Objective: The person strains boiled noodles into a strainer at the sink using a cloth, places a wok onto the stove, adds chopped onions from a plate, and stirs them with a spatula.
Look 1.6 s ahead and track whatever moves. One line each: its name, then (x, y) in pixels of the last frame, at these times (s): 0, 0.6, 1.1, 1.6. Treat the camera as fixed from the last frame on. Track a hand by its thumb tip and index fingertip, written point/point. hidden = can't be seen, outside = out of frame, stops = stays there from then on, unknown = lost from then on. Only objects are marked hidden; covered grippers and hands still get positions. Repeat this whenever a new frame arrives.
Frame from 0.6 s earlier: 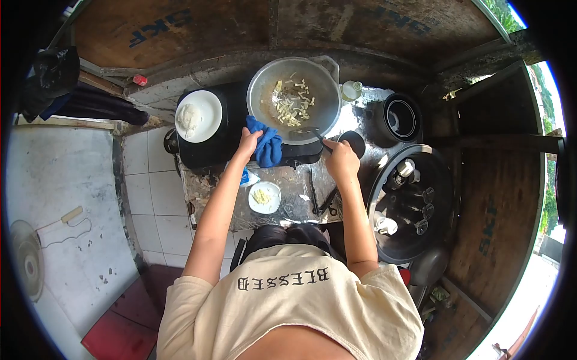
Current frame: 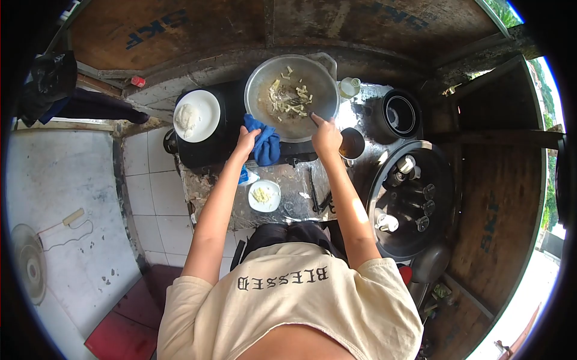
metal spatula with dark handle: (305, 111) (305, 114) (304, 98) (305, 113)
right hand: (322, 132)/(314, 116) (323, 138)/(314, 121) (317, 122)/(310, 103) (318, 133)/(311, 116)

